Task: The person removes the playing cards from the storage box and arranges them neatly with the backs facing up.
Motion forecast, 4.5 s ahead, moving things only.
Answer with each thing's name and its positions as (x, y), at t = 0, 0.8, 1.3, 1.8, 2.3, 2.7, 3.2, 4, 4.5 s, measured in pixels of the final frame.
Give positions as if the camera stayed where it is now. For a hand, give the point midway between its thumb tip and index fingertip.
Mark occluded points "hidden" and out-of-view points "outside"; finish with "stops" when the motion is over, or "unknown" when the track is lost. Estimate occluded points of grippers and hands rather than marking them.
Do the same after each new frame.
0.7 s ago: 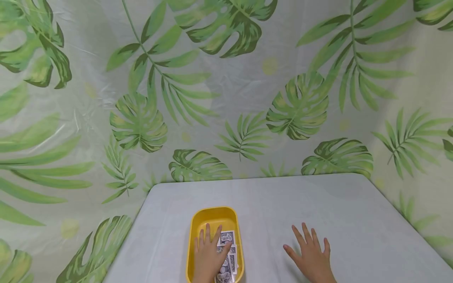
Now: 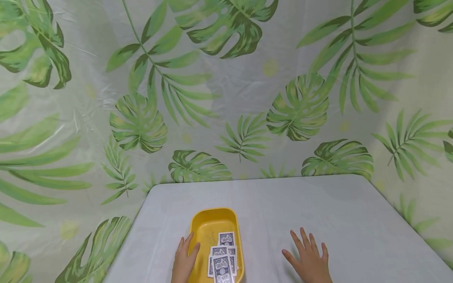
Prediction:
left hand: (200, 235) (195, 246) stops
right hand: (289, 240) (286, 248) (273, 241) (252, 235) (232, 244) (223, 250) (217, 254) (220, 264) (221, 265)

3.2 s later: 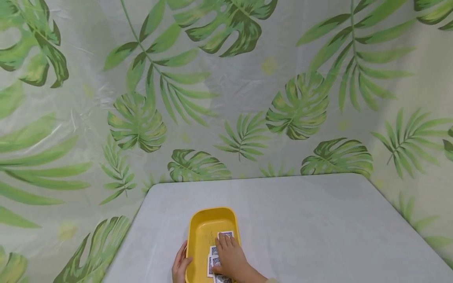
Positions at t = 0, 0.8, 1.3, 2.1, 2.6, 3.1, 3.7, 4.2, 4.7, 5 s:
blue-backed playing card: (221, 270) (220, 267) (221, 266) (218, 265) (218, 264) (217, 253) (237, 226) (255, 230) (261, 237) (264, 238)
right hand: (217, 253) (219, 263) (220, 264) (214, 266) (215, 265) (214, 248) (235, 221) (253, 223) (259, 230) (260, 231)

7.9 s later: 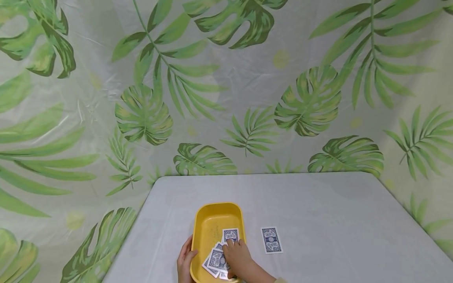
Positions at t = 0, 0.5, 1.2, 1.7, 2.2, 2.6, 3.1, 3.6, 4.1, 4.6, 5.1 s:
blue-backed playing card: (222, 260) (221, 261) (221, 261) (222, 264) (223, 264) (223, 265) (223, 264) (223, 265) (221, 262) (223, 243) (260, 222)
right hand: (232, 263) (232, 263) (223, 262) (230, 264) (230, 263) (229, 262) (228, 262) (224, 265) (217, 262) (225, 241) (261, 222)

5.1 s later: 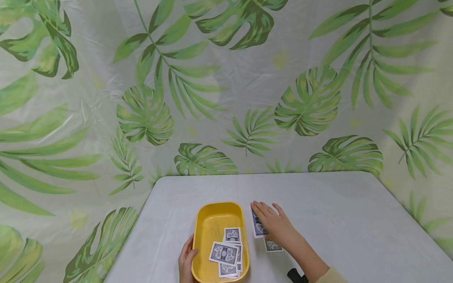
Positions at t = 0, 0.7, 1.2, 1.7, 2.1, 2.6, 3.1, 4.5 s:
blue-backed playing card: (260, 221) (290, 236) stops
right hand: (261, 220) (293, 236) (291, 236) (288, 231) (269, 214) (235, 220) (221, 253) (231, 262)

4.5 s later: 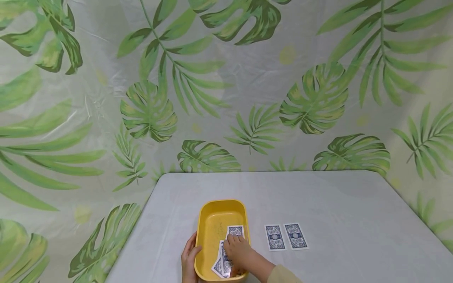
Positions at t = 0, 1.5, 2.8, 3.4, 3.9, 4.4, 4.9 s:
blue-backed playing card: (229, 256) (228, 257) (251, 219) (276, 209) stops
right hand: (234, 260) (227, 263) (248, 220) (289, 220) (281, 215) (276, 211) (275, 211)

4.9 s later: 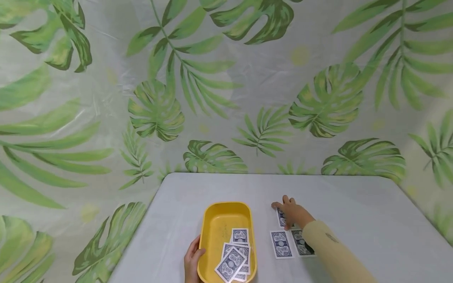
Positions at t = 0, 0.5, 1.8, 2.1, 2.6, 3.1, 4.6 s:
blue-backed playing card: (285, 216) (292, 210) (329, 244) stops
right hand: (281, 215) (289, 208) (318, 234) (297, 221) (252, 226) (232, 246) (222, 271)

